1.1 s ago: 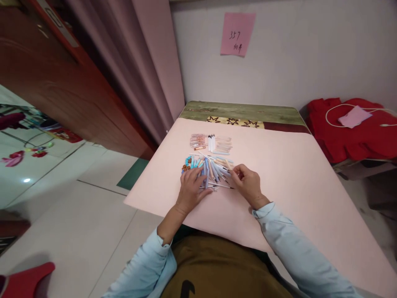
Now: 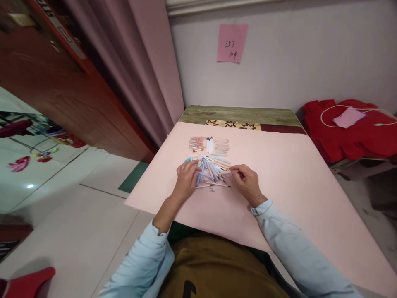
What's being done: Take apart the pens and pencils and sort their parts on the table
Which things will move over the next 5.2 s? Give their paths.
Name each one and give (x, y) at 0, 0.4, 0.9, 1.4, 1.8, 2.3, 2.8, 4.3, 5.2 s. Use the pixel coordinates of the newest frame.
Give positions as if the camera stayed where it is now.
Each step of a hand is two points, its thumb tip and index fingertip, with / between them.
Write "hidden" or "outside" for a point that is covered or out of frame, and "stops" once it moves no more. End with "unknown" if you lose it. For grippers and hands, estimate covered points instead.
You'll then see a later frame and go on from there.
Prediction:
peach pen barrel: (227, 171) (229, 168) (231, 166) (236, 164) (235, 173) (233, 170) (239, 165) hidden hidden
left hand: (197, 173)/(201, 171) (190, 160)/(193, 158) (197, 158)/(202, 155) (188, 171)/(191, 168) (198, 182)/(200, 180) (178, 175)/(179, 172) (186, 174)/(188, 174) (197, 176)/(195, 177) (192, 174)/(191, 169)
right hand: (234, 172)/(230, 170) (236, 169)/(236, 168) (238, 168)/(236, 165) (244, 167)/(243, 164) (244, 174)/(241, 173) (239, 173)/(239, 173) (239, 168)/(238, 166) (228, 182)/(230, 183) (225, 186)/(225, 186)

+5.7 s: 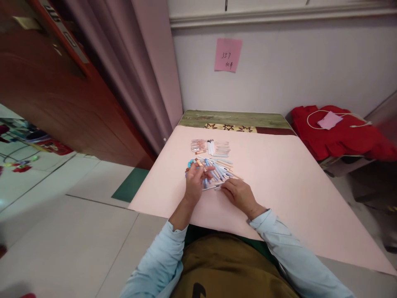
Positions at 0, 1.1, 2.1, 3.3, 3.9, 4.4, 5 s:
peach pen section with brown end: (200, 164) (211, 176) (220, 182) (211, 166) (220, 171) (221, 171) (201, 163)
left hand: (204, 167)/(203, 168) (214, 179)/(213, 177) (225, 189)/(224, 184) (209, 163)/(211, 163) (219, 166)/(219, 168) (221, 167)/(219, 171) (199, 160)/(199, 161)
right hand: (223, 188)/(222, 189) (234, 178)/(234, 177) (236, 177)/(236, 174) (233, 171)/(233, 171) (224, 172)/(225, 175) (223, 171)/(225, 173) (232, 180)/(232, 181)

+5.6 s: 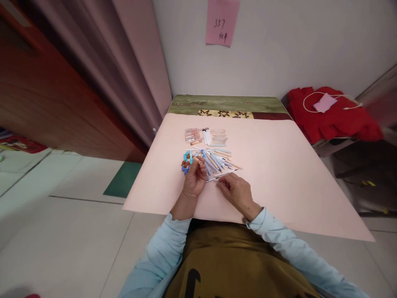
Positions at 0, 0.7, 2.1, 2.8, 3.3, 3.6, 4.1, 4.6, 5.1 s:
peach pen section with brown end: (198, 160) (206, 162) (202, 161) (203, 161) (205, 162) (205, 162) (209, 163) (224, 144) (222, 145)
left hand: (197, 159)/(198, 158) (208, 164)/(207, 161) (204, 161)/(203, 161) (204, 161)/(203, 161) (205, 163)/(204, 162) (205, 163)/(205, 162) (209, 163)/(209, 163) (226, 145)/(224, 145) (225, 147)/(222, 146)
right hand: (220, 183)/(221, 182) (227, 174)/(229, 176) (221, 168)/(223, 169) (219, 181)/(218, 179) (222, 181)/(222, 182) (223, 182)/(222, 183) (227, 169)/(226, 169) (240, 152)/(243, 148) (233, 149)/(236, 146)

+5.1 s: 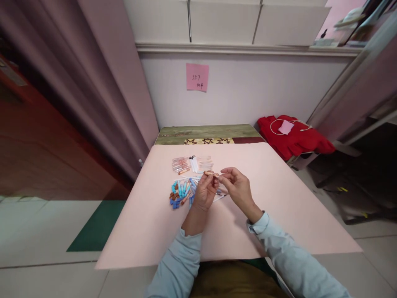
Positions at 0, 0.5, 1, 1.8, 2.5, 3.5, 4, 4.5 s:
peach pen section with brown end: (210, 173) (208, 175) (213, 176) (214, 176) (214, 164) (187, 167) (199, 166) (207, 168)
white pen refill: hidden hidden hidden hidden hidden (216, 199) (218, 195) (213, 167)
left hand: (213, 175)/(210, 174) (214, 177)/(213, 178) (214, 176)/(214, 178) (219, 181)/(216, 176) (219, 167)/(216, 165) (197, 168)/(190, 168) (201, 167)/(202, 168) (220, 168)/(219, 168)
right hand: (220, 177)/(222, 173) (218, 178)/(220, 177) (216, 182)/(217, 174) (219, 180)/(229, 161) (219, 171)/(219, 156) (227, 195)/(225, 195) (228, 191)/(226, 192) (224, 173)/(223, 176)

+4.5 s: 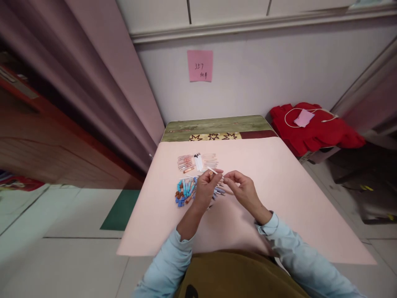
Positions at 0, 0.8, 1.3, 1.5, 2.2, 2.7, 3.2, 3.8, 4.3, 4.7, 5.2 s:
peach pen barrel: hidden (230, 182) (224, 178) (222, 177) (221, 176) (219, 175) (222, 166) (228, 170) (226, 176) (224, 183) (224, 188)
peach pen section with brown end: (208, 173) hidden hidden hidden hidden hidden (199, 170) (207, 172) (208, 175) (210, 180) (210, 182)
white pen refill: (215, 172) (191, 171) (196, 168) (198, 167) (200, 167) (203, 165) hidden hidden hidden hidden hidden
left hand: (221, 174)/(221, 173) (198, 169)/(199, 173) (199, 164)/(200, 170) (200, 164)/(201, 170) (202, 164)/(203, 169) (209, 165)/(209, 171) (205, 173)/(201, 171) (209, 174)/(209, 172) (211, 177)/(210, 175) (208, 178)/(210, 177) (206, 179)/(210, 178)
right hand: (226, 178)/(225, 180) (233, 185)/(233, 185) (227, 181)/(226, 179) (227, 181)/(225, 179) (226, 181)/(225, 178) (223, 180)/(222, 178) (229, 175)/(227, 173) (239, 171)/(238, 170) (235, 177)/(235, 177) (231, 186)/(233, 183) (230, 191)/(232, 189)

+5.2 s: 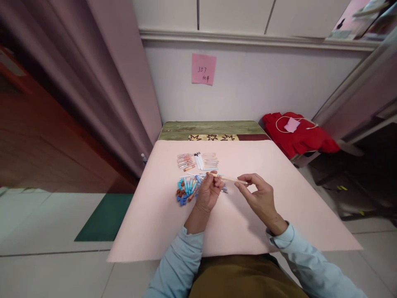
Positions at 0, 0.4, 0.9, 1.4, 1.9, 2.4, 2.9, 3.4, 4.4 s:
left hand: (213, 173)/(215, 173) (220, 178)/(219, 176) (223, 180)/(220, 176) (223, 179)/(220, 176) (221, 178)/(223, 178) (222, 177)/(224, 178) (223, 177)/(224, 179) (221, 176)/(223, 178) (225, 180)/(227, 179)
right hand: (239, 183)/(240, 181) (241, 185)/(243, 183) (238, 184)/(241, 186) (237, 187)/(240, 188) (237, 184)/(237, 190) (237, 186)/(239, 189) (235, 188)/(238, 189) (234, 187)/(236, 186) (231, 190)/(231, 188)

